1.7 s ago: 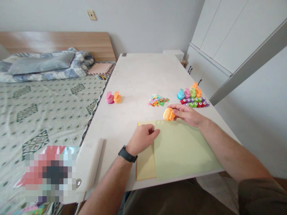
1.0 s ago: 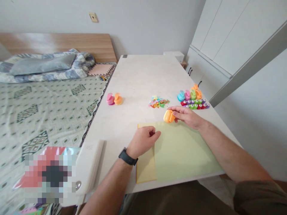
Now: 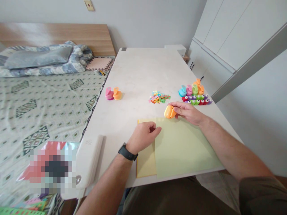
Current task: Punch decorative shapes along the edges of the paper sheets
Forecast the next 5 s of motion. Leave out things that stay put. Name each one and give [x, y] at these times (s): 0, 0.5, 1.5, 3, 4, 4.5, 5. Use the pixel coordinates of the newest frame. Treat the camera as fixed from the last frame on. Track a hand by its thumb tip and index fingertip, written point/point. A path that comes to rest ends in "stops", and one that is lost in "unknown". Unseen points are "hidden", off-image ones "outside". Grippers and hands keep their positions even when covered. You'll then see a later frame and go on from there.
orange craft punch: [170, 112] [170, 111] [170, 113] [170, 118] [174, 105] [174, 106] [168, 107]
left hand: [161, 128]/[152, 135] [160, 128]/[152, 135] [160, 127]/[152, 135] [161, 127]/[153, 134] [160, 128]/[152, 135] [169, 139]/[161, 144] [168, 141]/[159, 144]
right hand: [174, 109]/[168, 105] [175, 108]/[168, 104] [174, 110]/[167, 106] [171, 114]/[167, 113] [178, 101]/[174, 99] [178, 102]/[174, 100] [173, 103]/[168, 104]

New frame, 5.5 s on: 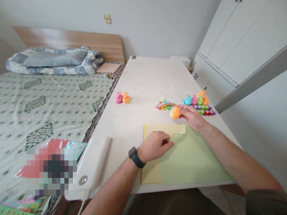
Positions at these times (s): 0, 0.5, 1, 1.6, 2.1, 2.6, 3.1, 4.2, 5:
orange craft punch: [175, 113] [145, 100] [132, 98] stops
orange craft punch: [202, 93] [202, 93] [202, 93] hidden hidden hidden [187, 112] [183, 123] [182, 125]
light green paper sheet: [191, 155] [193, 158] [185, 160] [194, 157] [197, 156] [197, 155] [194, 153] stops
left hand: [173, 143]/[165, 147] [170, 138]/[162, 144] [168, 138]/[161, 144] [168, 137]/[160, 143] [167, 136]/[161, 142] [167, 136]/[161, 142] [168, 134]/[160, 140] stops
right hand: [180, 108]/[175, 108] [142, 94]/[147, 97] [129, 93]/[132, 95] [175, 83]/[176, 82] unknown

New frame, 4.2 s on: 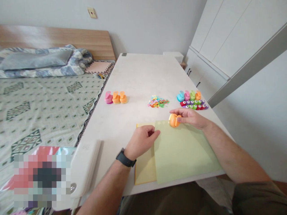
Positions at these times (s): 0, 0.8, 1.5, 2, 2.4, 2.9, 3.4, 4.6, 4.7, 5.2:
orange craft punch: [174, 121] [174, 122] [174, 122] [175, 115] [177, 109] [176, 112] [171, 108] [131, 100] [130, 100] [128, 99]
light green paper sheet: [185, 150] [185, 150] [184, 150] [183, 149] [184, 150] [183, 151] [184, 152] [182, 154] [181, 154] [179, 155]
left hand: [159, 131]/[152, 139] [159, 131]/[151, 139] [160, 132]/[152, 139] [159, 132]/[152, 140] [159, 132]/[152, 140] [164, 141]/[157, 147] stops
right hand: [178, 120]/[170, 113] [176, 121]/[170, 116] [175, 120]/[171, 116] [178, 113]/[173, 108] [181, 107]/[178, 102] [180, 108]/[176, 106] [173, 101]/[173, 103] [126, 96]/[133, 96] [125, 96]/[130, 96] [127, 95]/[130, 95]

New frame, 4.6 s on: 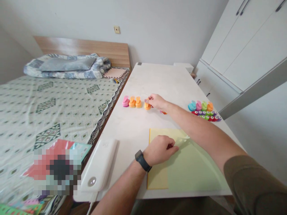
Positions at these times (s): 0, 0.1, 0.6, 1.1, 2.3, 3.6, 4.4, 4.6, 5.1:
light green paper sheet: [197, 163] [196, 163] [194, 163] [195, 167] [203, 167] [203, 164] stops
left hand: [178, 148]/[170, 152] [178, 148]/[170, 152] [177, 148]/[170, 152] [177, 147]/[169, 152] [177, 144]/[168, 148] [177, 142]/[168, 147] stops
right hand: [143, 101]/[148, 101] [141, 101]/[145, 101] [143, 100]/[145, 101] [144, 104]/[146, 104] [213, 118]/[213, 116] [213, 118]/[216, 114] [212, 119]/[215, 115] stops

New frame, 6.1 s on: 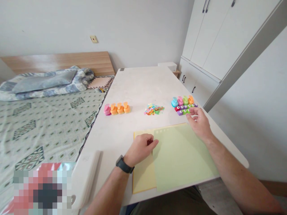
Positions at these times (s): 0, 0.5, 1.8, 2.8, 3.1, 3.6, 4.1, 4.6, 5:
blue craft punch: [174, 102] [174, 102] [174, 102] [174, 102] [174, 102] [174, 102] [172, 103] [169, 107] [171, 117]
right hand: [188, 114]/[190, 109] [187, 115]/[190, 109] [187, 115]/[190, 109] [188, 114]/[190, 109] [188, 112]/[191, 107] [175, 99]/[178, 98] [172, 100]/[173, 99] [169, 107]/[173, 106] [172, 117]/[169, 111]

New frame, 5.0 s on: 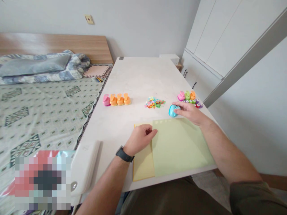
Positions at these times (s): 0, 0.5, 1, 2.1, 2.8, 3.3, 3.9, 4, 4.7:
blue craft punch: [174, 111] [175, 113] [175, 113] [175, 119] [175, 120] [175, 120] [175, 120] [175, 118] [178, 109]
right hand: [174, 111]/[172, 105] [177, 112]/[173, 108] [176, 114]/[172, 108] [176, 119]/[172, 114] [175, 119]/[173, 116] [174, 119]/[172, 115] [173, 119]/[172, 115] [174, 116]/[173, 114] [180, 105]/[179, 104]

